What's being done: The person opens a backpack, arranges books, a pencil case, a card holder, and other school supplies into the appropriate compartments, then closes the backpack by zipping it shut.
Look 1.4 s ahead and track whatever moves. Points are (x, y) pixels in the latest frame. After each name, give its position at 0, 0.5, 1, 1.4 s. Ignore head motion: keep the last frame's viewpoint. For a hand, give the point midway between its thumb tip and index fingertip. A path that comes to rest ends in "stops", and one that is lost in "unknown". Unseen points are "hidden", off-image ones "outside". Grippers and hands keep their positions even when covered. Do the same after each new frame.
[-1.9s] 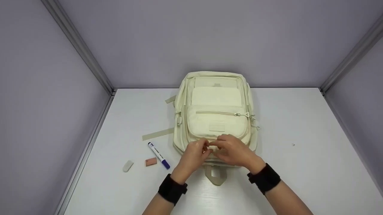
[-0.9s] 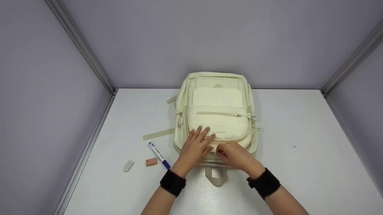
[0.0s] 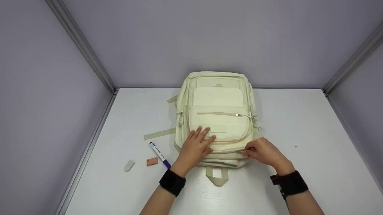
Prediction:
right hand: (244, 152) (254, 144) (256, 133) unknown

